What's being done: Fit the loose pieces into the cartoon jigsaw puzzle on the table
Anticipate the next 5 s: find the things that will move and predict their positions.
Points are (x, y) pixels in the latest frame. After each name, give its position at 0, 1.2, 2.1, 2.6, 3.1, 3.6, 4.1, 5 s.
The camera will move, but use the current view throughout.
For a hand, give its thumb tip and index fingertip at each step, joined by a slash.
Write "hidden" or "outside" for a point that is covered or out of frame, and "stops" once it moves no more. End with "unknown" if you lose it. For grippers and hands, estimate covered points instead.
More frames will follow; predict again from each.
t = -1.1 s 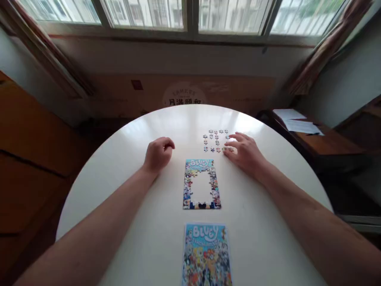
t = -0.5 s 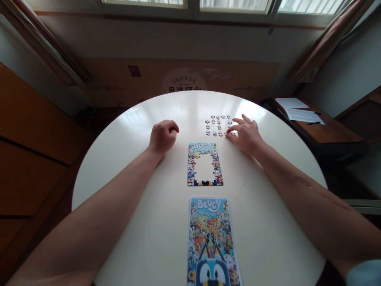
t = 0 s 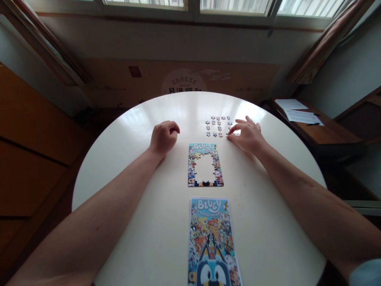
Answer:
yellow patterned jigsaw piece: (228, 134) (210, 148) (210, 149) (210, 152) (211, 147) (210, 149) (211, 157) (208, 149)
left hand: (172, 132)/(179, 135) (204, 145)/(208, 144) (209, 152)/(212, 151) (208, 152)/(208, 153) (207, 147)/(208, 149) (208, 152)/(208, 152) (209, 160)/(210, 161) (208, 151)/(207, 149)
right hand: (228, 136)/(229, 136) (211, 148)/(209, 144) (209, 148)/(207, 143) (211, 149)/(207, 141) (213, 146)/(211, 139) (213, 148)/(212, 142) (213, 157)/(208, 149) (216, 139)/(213, 134)

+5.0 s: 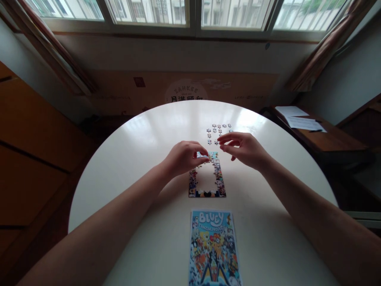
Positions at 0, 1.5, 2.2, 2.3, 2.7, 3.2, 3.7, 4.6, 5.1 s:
left hand: (210, 161)/(209, 159) (210, 168)/(210, 166) (208, 166)/(208, 164) (208, 167)/(209, 165) (209, 167)/(209, 166) (210, 166)/(213, 166) (210, 160)/(212, 162) (194, 145)/(196, 147) (179, 132)/(180, 139)
right hand: (219, 149)/(215, 143) (218, 165)/(213, 167) (219, 168)/(213, 170) (219, 168)/(214, 170) (219, 169)/(214, 172) (219, 169)/(213, 172) (218, 168)/(213, 171) (220, 166)/(215, 168) (227, 148)/(222, 149)

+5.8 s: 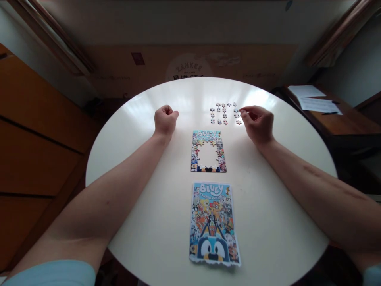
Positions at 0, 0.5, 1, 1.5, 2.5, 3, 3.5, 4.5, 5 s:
right hand: (242, 111)/(239, 113) (240, 113)/(237, 114) (239, 114)/(236, 113) (238, 113)/(234, 113) (253, 104)/(251, 104) (266, 101)/(262, 99) (264, 101)/(261, 103) (254, 98)/(252, 95) (246, 111)/(240, 111)

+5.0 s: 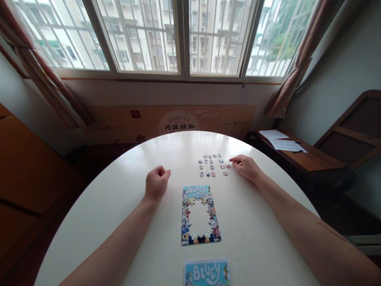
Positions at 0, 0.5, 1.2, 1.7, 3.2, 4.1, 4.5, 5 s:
right hand: (234, 162)/(229, 162) (237, 161)/(231, 159) (237, 163)/(233, 161) (237, 164)/(232, 162) (216, 176)/(215, 174) (220, 177)/(217, 178) stops

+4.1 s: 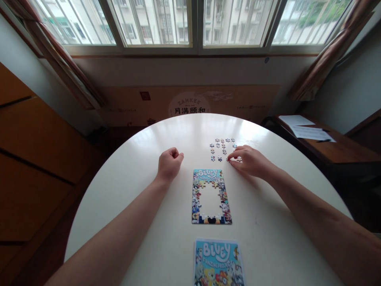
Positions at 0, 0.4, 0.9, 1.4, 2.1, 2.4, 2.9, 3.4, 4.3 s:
orange-red patterned jigsaw piece: (228, 160) (228, 160) (228, 162) (230, 165) (212, 177) (212, 182) (214, 184) stops
left hand: (182, 155)/(175, 161) (182, 155)/(174, 161) (182, 155)/(174, 161) (182, 155)/(174, 160) (187, 157)/(179, 163) (201, 169)/(200, 172) (211, 181)/(209, 188) stops
right hand: (232, 162)/(227, 162) (232, 162)/(229, 162) (232, 162)/(230, 163) (235, 164)/(232, 165) (214, 180)/(213, 174) (214, 184)/(213, 179) (216, 186)/(214, 180) (218, 185)/(216, 177) (216, 186)/(215, 183)

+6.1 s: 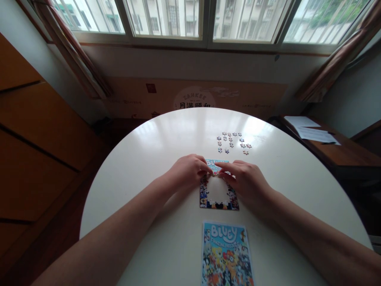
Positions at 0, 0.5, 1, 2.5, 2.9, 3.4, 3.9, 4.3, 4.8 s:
right hand: (223, 172)/(214, 165) (223, 173)/(219, 176) (224, 175)/(217, 177) (232, 177)/(220, 174) (230, 178)/(216, 175) (234, 176)/(219, 175) (234, 176)/(218, 174) (234, 177)/(219, 175) (230, 176)/(221, 178)

